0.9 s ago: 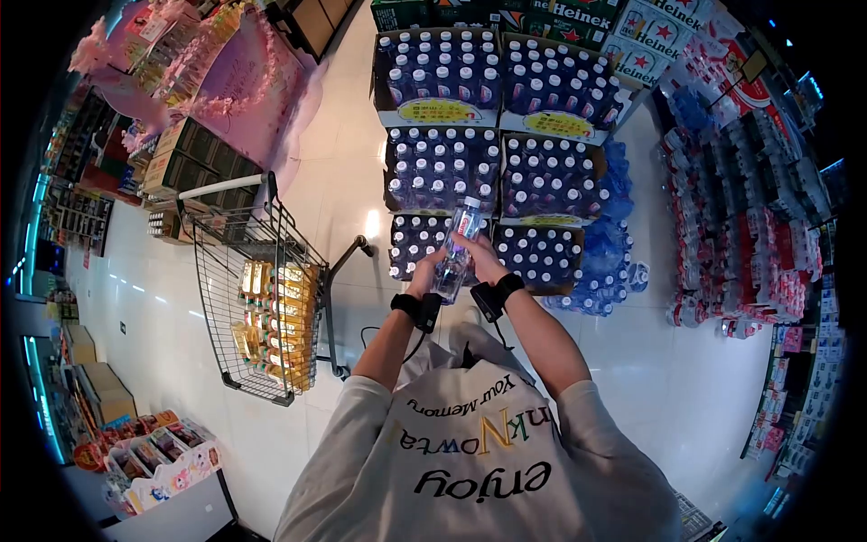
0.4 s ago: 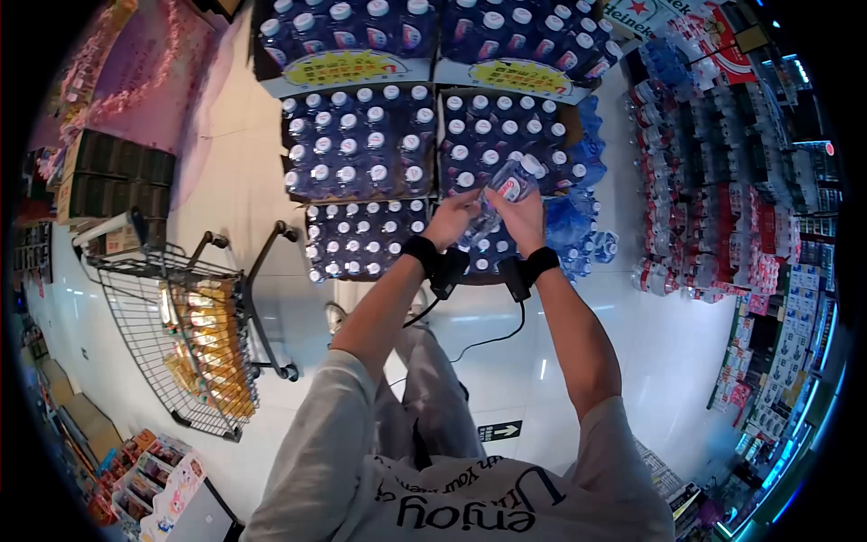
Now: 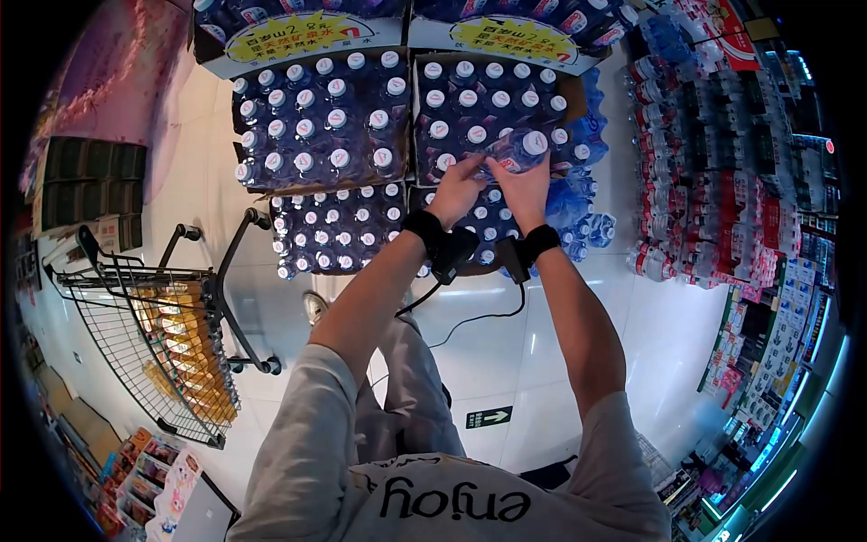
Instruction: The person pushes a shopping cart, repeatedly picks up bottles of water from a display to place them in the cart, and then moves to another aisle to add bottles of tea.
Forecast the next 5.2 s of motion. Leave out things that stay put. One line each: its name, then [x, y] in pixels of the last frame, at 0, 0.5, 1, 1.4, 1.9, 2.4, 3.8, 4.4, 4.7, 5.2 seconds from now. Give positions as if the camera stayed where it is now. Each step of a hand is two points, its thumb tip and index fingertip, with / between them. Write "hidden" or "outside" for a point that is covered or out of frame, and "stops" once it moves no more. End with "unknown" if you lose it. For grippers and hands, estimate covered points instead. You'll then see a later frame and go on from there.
clear water bottle with white cap: [512, 153] [499, 160] [486, 161] [486, 161] hidden hidden hidden hidden hidden hidden
wire shopping cart loaded with tea bottles: [160, 341] [160, 341] [160, 341] [160, 341] [160, 341] [149, 334] [108, 315] [102, 341] [103, 339] [94, 330]
left hand: [483, 180]/[483, 153] [475, 193]/[470, 156] [439, 237]/[441, 216] [251, 375]/[254, 364] [202, 440]/[205, 432] [164, 436]/[165, 428] [140, 458]/[141, 453] [92, 406]/[93, 400] [82, 387]/[84, 382] [70, 371]/[72, 366]
right hand: [491, 156]/[529, 137] [477, 164]/[503, 143] [474, 200]/[494, 184] [355, 324]/[356, 316] [207, 383]/[209, 376] [136, 352]/[134, 349] [113, 381]/[113, 370] [95, 366]/[97, 362] [97, 359]/[100, 356] [83, 359]/[85, 356]

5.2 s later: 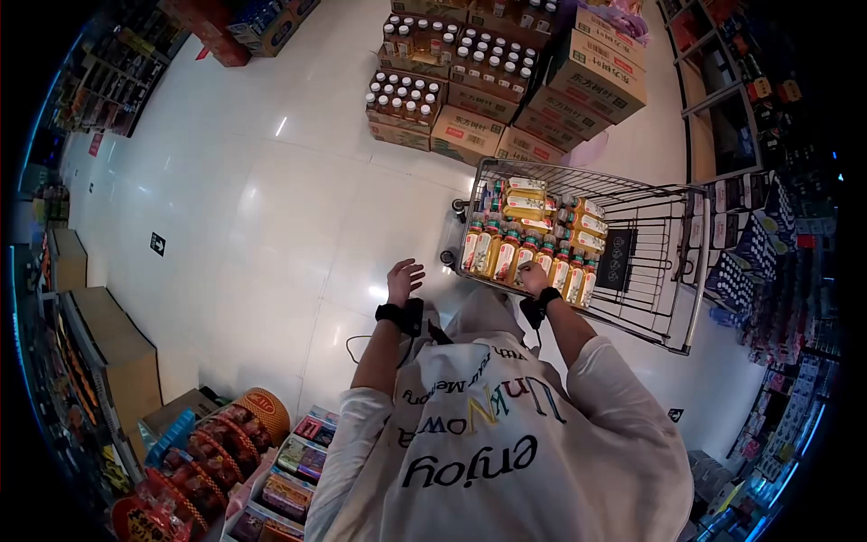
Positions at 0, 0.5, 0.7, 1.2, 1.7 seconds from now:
wire shopping cart loaded with tea bottles: [569, 244] [559, 226] [560, 217] [558, 188] [557, 165]
left hand: [411, 264]/[414, 257] [347, 188]/[353, 190] [332, 150]/[338, 154] [368, 80]/[372, 88] [471, 81]/[476, 86]
right hand: [521, 267]/[520, 264] [468, 195]/[467, 193] [477, 163]/[473, 161] [474, 129]/[474, 130] [493, 130]/[495, 135]

